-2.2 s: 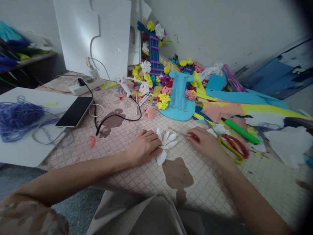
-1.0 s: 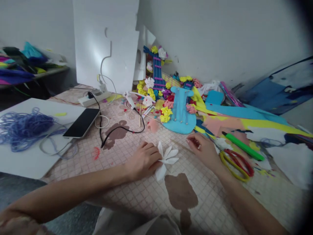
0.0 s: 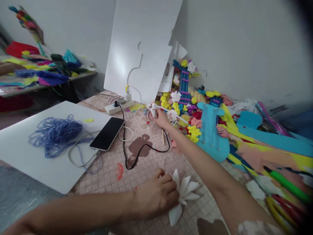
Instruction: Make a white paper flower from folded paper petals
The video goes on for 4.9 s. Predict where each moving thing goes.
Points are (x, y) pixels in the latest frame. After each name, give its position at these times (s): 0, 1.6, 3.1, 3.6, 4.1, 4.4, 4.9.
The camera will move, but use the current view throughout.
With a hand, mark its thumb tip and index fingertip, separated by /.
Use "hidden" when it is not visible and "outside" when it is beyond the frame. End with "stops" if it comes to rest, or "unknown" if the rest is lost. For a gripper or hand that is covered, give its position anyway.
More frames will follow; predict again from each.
white paper flower: (181, 197) (169, 158) (165, 164) (166, 164) (167, 164) (166, 165) (164, 165)
white hot glue gun with black cord: (154, 110) (263, 179) (197, 173) (199, 173) (214, 156) (198, 121) (165, 114)
left hand: (179, 199)/(172, 198) (165, 161)/(165, 158) (162, 168)/(161, 168) (162, 167)/(161, 167) (163, 167)/(161, 168) (163, 167)/(158, 169) (162, 165)/(158, 168)
right hand: (151, 117)/(153, 114) (243, 190)/(261, 218) (196, 184)/(195, 186) (197, 184)/(196, 183) (207, 168)/(211, 177) (194, 131)/(197, 141) (162, 121)/(161, 119)

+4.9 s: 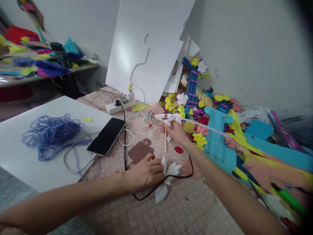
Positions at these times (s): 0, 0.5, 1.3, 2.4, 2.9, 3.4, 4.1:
white paper flower: (166, 178) (166, 177) (167, 179) (166, 178) (165, 179) (166, 181) (187, 206)
left hand: (164, 177)/(159, 180) (164, 179)/(159, 180) (165, 180)/(160, 180) (162, 174)/(161, 176) (163, 178)/(164, 167) (166, 160)/(167, 153) (165, 163)/(165, 157)
right hand: (166, 126)/(165, 123) (168, 129)/(168, 124) (176, 185)/(172, 185) (172, 186)/(170, 186) (172, 185)/(169, 186) (174, 187)/(171, 187) (199, 216)/(195, 214)

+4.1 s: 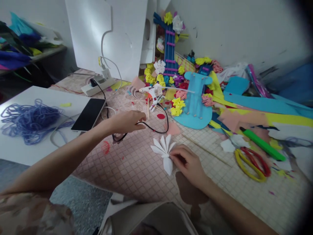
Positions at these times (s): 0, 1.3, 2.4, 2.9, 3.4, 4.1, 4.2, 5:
white paper flower: (165, 153) (172, 153) (167, 151) (169, 148) (171, 144) (176, 146) (176, 146) (177, 142)
long thin wooden stick: (206, 151) (212, 149) (206, 157) (187, 157) (186, 143) (193, 149) (193, 149) (189, 148)
left hand: (144, 126)/(145, 123) (161, 142)/(173, 143) (162, 149)/(158, 144) (159, 141)/(164, 141) (167, 154)/(164, 144) (184, 164)/(176, 152) (182, 162)/(176, 149) (172, 145)/(171, 142)
right hand: (174, 156)/(170, 156) (198, 141)/(198, 142) (191, 158)/(190, 160) (182, 159)/(184, 164) (182, 145)/(179, 141) (188, 153)/(190, 155) (188, 153)/(191, 156) (185, 147)/(185, 144)

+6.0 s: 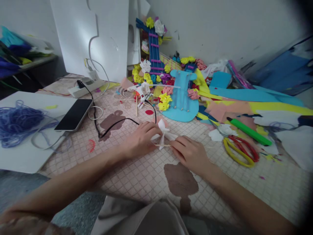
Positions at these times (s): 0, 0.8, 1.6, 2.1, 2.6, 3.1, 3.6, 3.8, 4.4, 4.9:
left hand: (158, 144)/(162, 136) (160, 146)/(161, 146) (161, 146)/(158, 148) (161, 147)/(161, 147) (163, 146)/(158, 148) (162, 145)/(159, 146) stops
right hand: (173, 147)/(171, 146) (172, 149)/(169, 148) (171, 149)/(169, 149) (170, 149)/(170, 149) (170, 150)/(169, 149) (166, 148)/(167, 149) (167, 148)/(167, 148) (167, 148)/(167, 149) (167, 148)/(166, 148) (170, 147)/(165, 147)

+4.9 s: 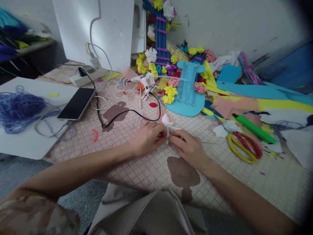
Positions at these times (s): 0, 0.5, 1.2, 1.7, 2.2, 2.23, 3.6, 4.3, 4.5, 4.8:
white paper flower: (168, 127) (167, 128) (167, 130) (168, 132) (167, 133) (167, 133) (168, 140) stops
long thin wooden stick: (180, 139) (180, 140) (179, 140) (179, 140) (179, 141) (179, 141) (177, 145) stops
left hand: (164, 137)/(164, 137) (166, 139)/(166, 138) (166, 138)/(164, 138) (166, 140)/(164, 138) (166, 140)/(165, 138) (166, 140)/(164, 138) (165, 143)/(164, 142) stops
right hand: (174, 141)/(169, 140) (172, 141)/(169, 140) (172, 142)/(169, 139) (173, 141)/(170, 140) (172, 140)/(171, 140) (172, 140)/(170, 140) (171, 145)/(172, 146) (178, 145)/(173, 142) (180, 145)/(175, 140) (171, 148)/(170, 147)

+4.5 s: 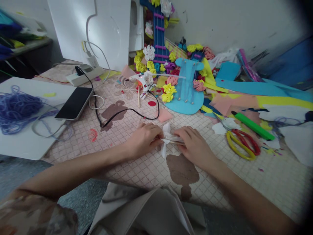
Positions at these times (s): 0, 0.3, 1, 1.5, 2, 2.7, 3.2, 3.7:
long thin wooden stick: (177, 143) (177, 145) (178, 146) (178, 146) (178, 146) (180, 146) (184, 149) (208, 129)
left hand: (162, 141)/(161, 140) (162, 142)/(162, 141) (164, 143)/(161, 143) (164, 143)/(161, 142) (164, 144)/(161, 142) (165, 144)/(160, 144) (166, 146)/(163, 145) (163, 144)/(161, 144)
right hand: (179, 143)/(173, 138) (170, 147)/(169, 145) (170, 145)/(170, 148) (170, 145)/(170, 147) (169, 145)/(170, 148) (176, 148)/(175, 146) (185, 150)/(182, 151) (208, 131)/(207, 131)

